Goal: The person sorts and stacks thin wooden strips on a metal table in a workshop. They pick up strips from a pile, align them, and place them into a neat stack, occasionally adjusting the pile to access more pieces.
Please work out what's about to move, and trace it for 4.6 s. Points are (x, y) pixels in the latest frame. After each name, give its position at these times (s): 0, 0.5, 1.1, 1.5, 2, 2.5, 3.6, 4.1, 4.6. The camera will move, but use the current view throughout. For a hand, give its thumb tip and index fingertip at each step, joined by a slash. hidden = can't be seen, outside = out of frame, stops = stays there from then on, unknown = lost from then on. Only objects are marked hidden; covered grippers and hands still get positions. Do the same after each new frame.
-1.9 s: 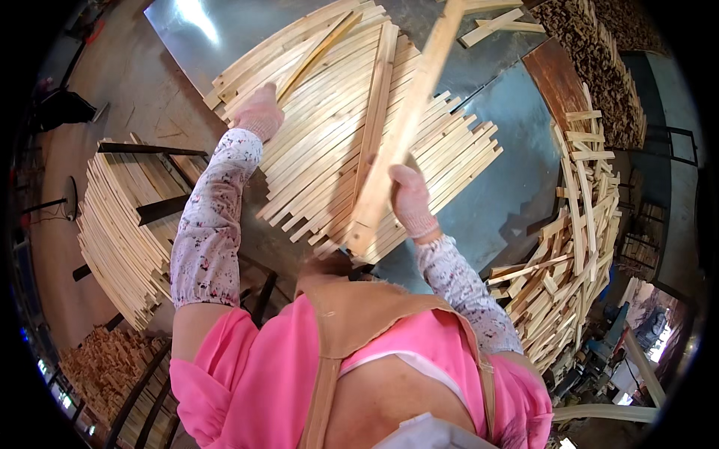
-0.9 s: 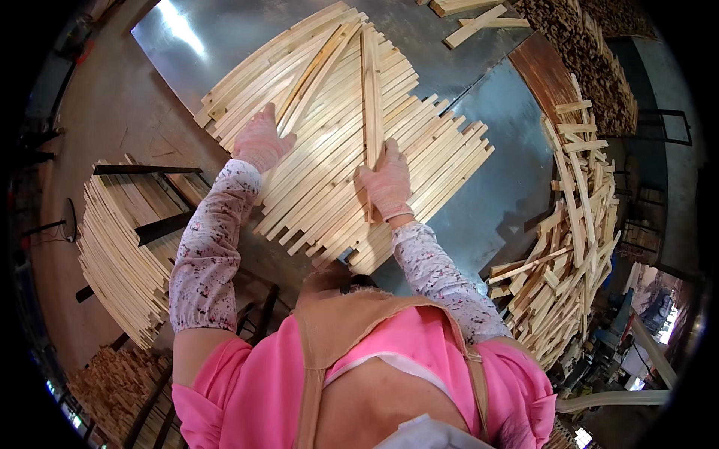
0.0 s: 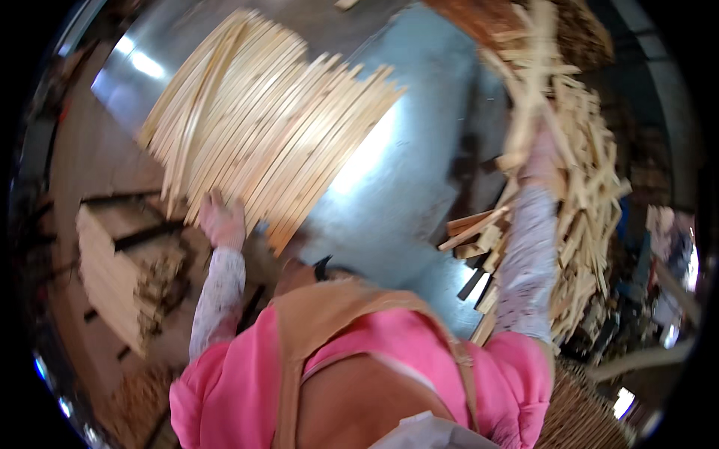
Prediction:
bundle of aligned wooden strips: (309, 146) (296, 155) (341, 158) (345, 162) (457, 6) (332, 160) (291, 151) (288, 152) (308, 160)
long pale wooden strip: hidden hidden hidden hidden hidden hidden hidden (264, 85) (237, 119)
left hand: (240, 202)/(215, 189) (203, 200)/(186, 202) (263, 150)/(248, 134) (296, 144)/(288, 121) (291, 8)/outside (248, 128)/(245, 96) (249, 177)/(233, 148) (236, 128)/(245, 130) (224, 127)/(247, 134)
right hand: (508, 121)/(497, 119) (318, 213)/(326, 205) (383, 145)/(407, 146) (380, 153)/(399, 146) (493, 70)/(537, 62) (383, 184)/(405, 163) (318, 54)/(328, 45) (270, 62)/(291, 47) (369, 131)/(382, 125)

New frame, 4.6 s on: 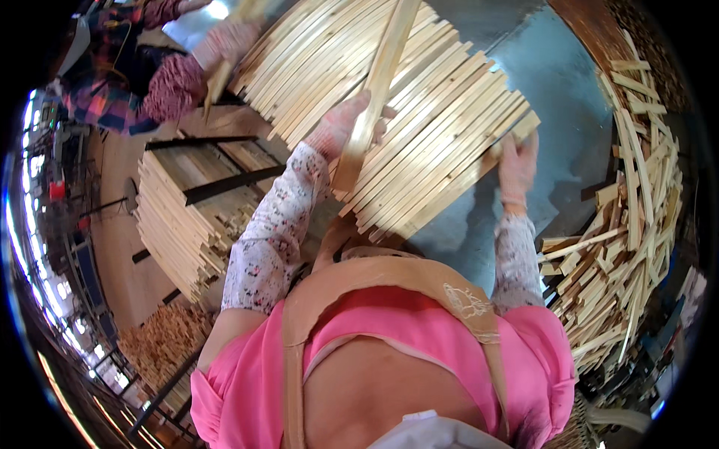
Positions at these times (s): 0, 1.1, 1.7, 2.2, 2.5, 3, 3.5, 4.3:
bundle of aligned wooden strips: (438, 146) (396, 108) (289, 34) (284, 16) stops
row of aligned wooden strips: (320, 62) (303, 37) outside outside stops
long pale wooden strip: (379, 88) (178, 209) hidden hidden hidden hidden hidden hidden
pair of slim wooden strips: hidden hidden hidden hidden hidden (632, 193) (613, 182) (407, 115)
tan wooden strip: hidden hidden hidden hidden hidden (610, 253) (591, 257) (451, 229)
left hand: (364, 94)/(385, 106) (191, 209)/(192, 208) (193, 214)/(189, 201) (228, 138)/(213, 125) (384, 132)/(375, 103) (610, 170)/(602, 164) (595, 184)/(587, 186) (382, 72)/(383, 77)
right hand: (506, 136)/(515, 131) (444, 104)/(449, 107) (311, 23)/(307, 30) (594, 211)/(609, 213) (661, 270)/(663, 276) (644, 225)/(646, 221) (630, 220)/(638, 221) (498, 193)/(510, 168)

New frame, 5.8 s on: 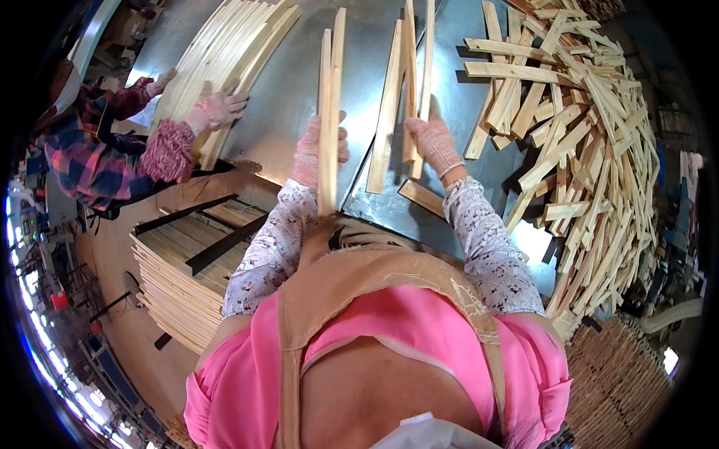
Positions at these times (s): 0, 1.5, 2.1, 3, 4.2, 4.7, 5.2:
pair of slim wooden strips: (330, 118) (276, 45) outside outside (283, 81) (316, 80) (343, 61)
flat wooden strip: (386, 107) (386, 107) (403, 96) hidden hidden hidden hidden
thin wooden strip: (426, 90) (514, 11) hidden hidden hidden hidden hidden
long curved wooden strip: hidden hidden (497, 48) (460, 141) (227, 84) stops
short wooden strip: hidden hidden hidden (535, 73) (395, 22) hidden hidden
flat tan wooden strip: hidden hidden hidden hidden hidden (514, 85) (494, 84)
left hand: (311, 118)/(340, 116) (282, 136)/(262, 113) (390, 162)/(385, 124) (477, 0)/outside (277, 129)/(255, 105) (326, 137)/(296, 108) (371, 110)/(355, 83)
right hand: (407, 134)/(413, 106) (511, 45)/(527, 51) (485, 42)/(513, 56) (449, 202)/(440, 191) (407, 38)/(410, 27) (432, 70)/(438, 70) (466, 129)/(469, 119)

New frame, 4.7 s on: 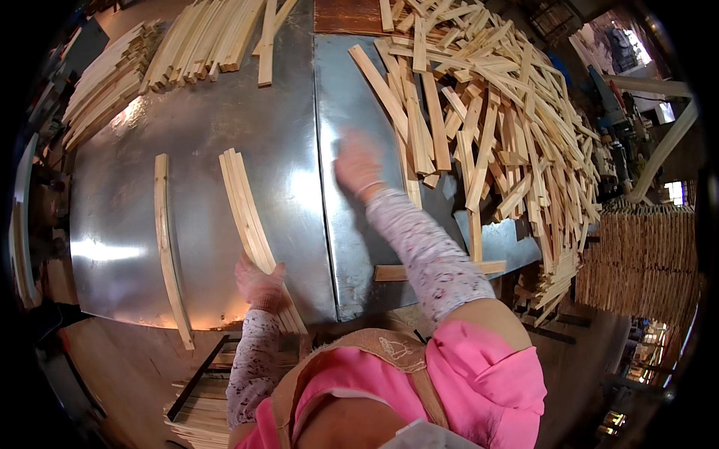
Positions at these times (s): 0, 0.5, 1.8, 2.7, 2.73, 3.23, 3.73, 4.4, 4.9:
pair of slim wooden strips: (247, 224) (264, 202) (269, 218) stops
tan wooden strip: (438, 271) (438, 271) (438, 271) (438, 271) (438, 271) (442, 270) (360, 241) hidden hidden
flat tan wooden strip: (418, 123) (403, 139) (164, 275) (173, 267) stops
pair of pale wooden strips: hidden (398, 112) (319, 210) (282, 214) (282, 216) (291, 224) (291, 224) hidden hidden
wide curved wooden strip: (436, 121) (436, 121) (436, 121) (436, 121) (436, 121) (367, 233) (261, 140) (380, 165) (592, 295)
left hand: (283, 265)/(241, 251) (310, 227)/(281, 207) (178, 239)/(178, 231) (294, 243)/(262, 223) (291, 245)/(261, 225) (359, 230)/(374, 210) (238, 116)/(242, 110) (382, 140)/(384, 132) (389, 166)/(373, 152)
right hand: (341, 154)/(345, 150) (397, 191)/(395, 180) (330, 258)/(322, 260) (326, 244)/(330, 241) (348, 227)/(350, 223) (400, 269)/(394, 245) (352, 229)/(349, 223) (404, 288)/(429, 249) (570, 301)/(570, 304)

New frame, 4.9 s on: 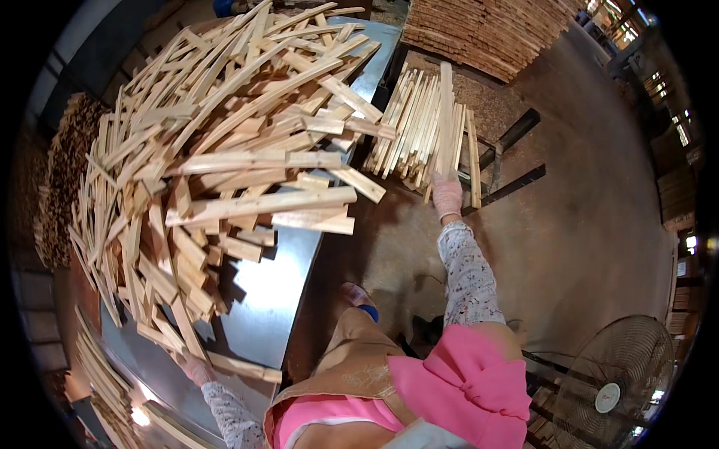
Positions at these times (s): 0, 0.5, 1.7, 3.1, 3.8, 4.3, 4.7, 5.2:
wide curved wooden strip: (446, 123) (395, 132) hidden hidden hidden hidden hidden hidden
curved pale wooden strip: hidden (181, 345) (202, 403) (205, 421) hidden hidden hidden hidden
flat pale wooden strip: hidden hidden (189, 350) (206, 417) hidden hidden hidden hidden
slender wooden strip: hidden hidden hidden (192, 310) (120, 348) (113, 350) (113, 350) (123, 366)
flat wooden strip: hidden hidden hidden (128, 272) (126, 264) (136, 262) (141, 300) (141, 300)
pale wooden strip: hidden hidden hidden (116, 284) (116, 284) (114, 270) (139, 296) (141, 298)
left hand: (180, 352)/(173, 351) (193, 354)/(178, 357) (239, 420)/(247, 404) (213, 386)/(212, 384) (126, 365)/(127, 370) (143, 280)/(139, 279) (139, 347)/(133, 350) (142, 380)/(142, 383)
right hand: (429, 172)/(440, 165) (387, 155)/(390, 158) (235, 358)/(238, 348) (188, 327)/(176, 314) (160, 290)/(167, 290) (152, 274)/(156, 266) (167, 313)/(169, 306) (169, 318)/(172, 312)

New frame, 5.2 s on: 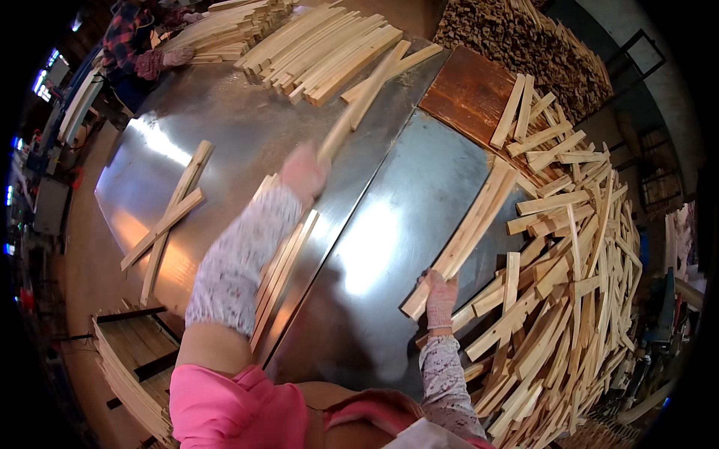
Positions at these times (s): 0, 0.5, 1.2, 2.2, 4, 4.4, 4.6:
flat wooden strip: (466, 238) (288, 288) (307, 256) (307, 256) hidden hidden hidden
pale wooden strip: (463, 228) (282, 283) (305, 256) (305, 256) hidden hidden hidden
golden wooden strip: hidden hidden hidden hidden (420, 315) (378, 332) (347, 321)
knotty pale wooden strip: hidden hidden hidden hidden (502, 323) (516, 324) (442, 327)
left hand: (321, 163)/(313, 154) (260, 321)/(252, 298) (347, 116)/(334, 107) (335, 97)/(330, 96) (359, 336)/(357, 318) (365, 333)/(376, 339) (333, 326)/(348, 327)
right hand: (429, 271)/(432, 270) (269, 342)/(288, 321) (401, 258)/(412, 245) (401, 260)/(411, 246) (377, 359)/(395, 345) (488, 317)/(479, 316) (392, 351)/(400, 345)

